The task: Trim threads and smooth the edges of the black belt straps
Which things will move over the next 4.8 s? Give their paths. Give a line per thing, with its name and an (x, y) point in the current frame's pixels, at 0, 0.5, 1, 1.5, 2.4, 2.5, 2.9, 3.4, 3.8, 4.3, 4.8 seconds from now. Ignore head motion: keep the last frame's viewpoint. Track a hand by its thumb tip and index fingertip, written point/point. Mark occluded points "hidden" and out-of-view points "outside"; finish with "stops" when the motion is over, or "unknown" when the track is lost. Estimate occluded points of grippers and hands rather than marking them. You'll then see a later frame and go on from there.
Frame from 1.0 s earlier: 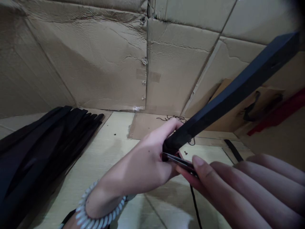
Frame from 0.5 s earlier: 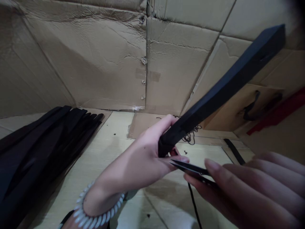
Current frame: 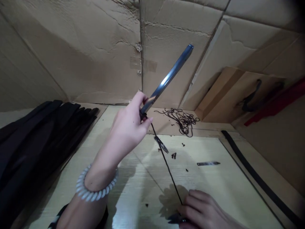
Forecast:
black strap with cord-wrapped middle: (144, 111) (143, 112) (142, 111) (161, 129) (174, 140) (174, 141) (176, 141) (179, 142) (184, 141) (181, 145) (185, 143)
black thread snips: (178, 220) (178, 213) (178, 211) (193, 215) stops
long black cord: (169, 169) (167, 169) (165, 178) stops
left hand: (151, 119)/(148, 107) (154, 119)/(148, 107) (158, 111)/(152, 109) (168, 135)/(177, 125) (185, 118)/(191, 118) (186, 116)/(191, 117) (188, 122)/(193, 116) (191, 121)/(203, 123) (190, 124)/(204, 115) (194, 127)/(204, 117) (187, 120)/(193, 113)
right hand: (183, 227)/(178, 214) (180, 216)/(175, 205) (186, 197)/(178, 191) (176, 145)/(172, 141) (189, 134)/(189, 135) (190, 134)/(188, 136) (189, 137)/(188, 137) (190, 130)/(191, 134) (195, 131)/(198, 135) (196, 133)/(201, 132) (201, 137)/(206, 136)

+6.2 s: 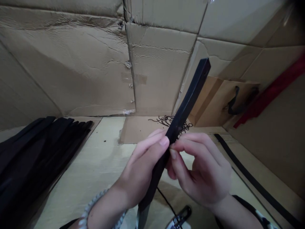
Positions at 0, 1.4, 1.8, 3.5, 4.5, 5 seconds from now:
black strap with cord-wrapped middle: (164, 154) (159, 152) (156, 154) (164, 153) (162, 151) (162, 151)
flat metal blade tool: hidden (196, 166) (196, 151) (215, 139) (214, 132) (214, 137)
left hand: (170, 134)/(182, 155) (162, 130)/(179, 142) (163, 128)/(180, 142) (174, 134)/(177, 158) (172, 134)/(173, 155) (173, 134)/(179, 149)
right hand: (175, 149)/(172, 151) (197, 169)/(199, 168) (193, 155)/(198, 159) (204, 138)/(214, 129) (203, 131)/(207, 127) (200, 141)/(209, 132)

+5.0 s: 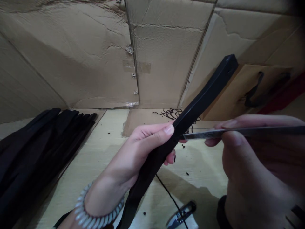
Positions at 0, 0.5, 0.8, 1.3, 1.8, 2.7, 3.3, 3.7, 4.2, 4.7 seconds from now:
flat metal blade tool: (241, 132) (239, 137) (202, 118) (225, 118) (222, 123) (206, 120) (222, 117) (215, 117) (219, 117) (218, 117)
left hand: (180, 126)/(187, 145) (179, 125)/(183, 148) (177, 124)/(186, 143) (180, 125)/(184, 143) (184, 129)/(190, 144) (182, 127)/(189, 141) (180, 124)/(188, 139) (181, 126)/(191, 137) stops
right hand: (217, 136)/(235, 124) (214, 141)/(236, 129) (197, 117)/(198, 117) (221, 117)/(222, 117) (205, 125)/(212, 121) (197, 119)/(197, 122) (217, 113)/(217, 118) (206, 116)/(205, 118) (209, 116)/(208, 119) (209, 115)/(208, 118)

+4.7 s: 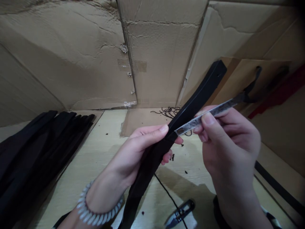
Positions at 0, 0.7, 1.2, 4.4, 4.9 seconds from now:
left hand: (172, 129)/(183, 137) (172, 128)/(184, 134) (172, 128)/(184, 134) (170, 124)/(181, 137) (169, 123)/(179, 134)

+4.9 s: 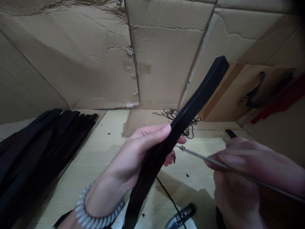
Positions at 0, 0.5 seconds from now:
black strap with cord-wrapped middle: (164, 148) (157, 150)
left hand: (176, 125)/(185, 136) (162, 119)/(179, 127)

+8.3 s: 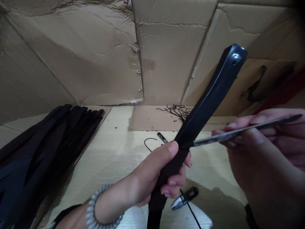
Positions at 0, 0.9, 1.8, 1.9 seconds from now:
flat metal blade tool: (244, 131) (229, 122) (222, 122) (214, 118)
right hand: (234, 132)/(260, 123) (229, 120)/(243, 113) (214, 121)/(225, 113) (208, 120)/(214, 113)

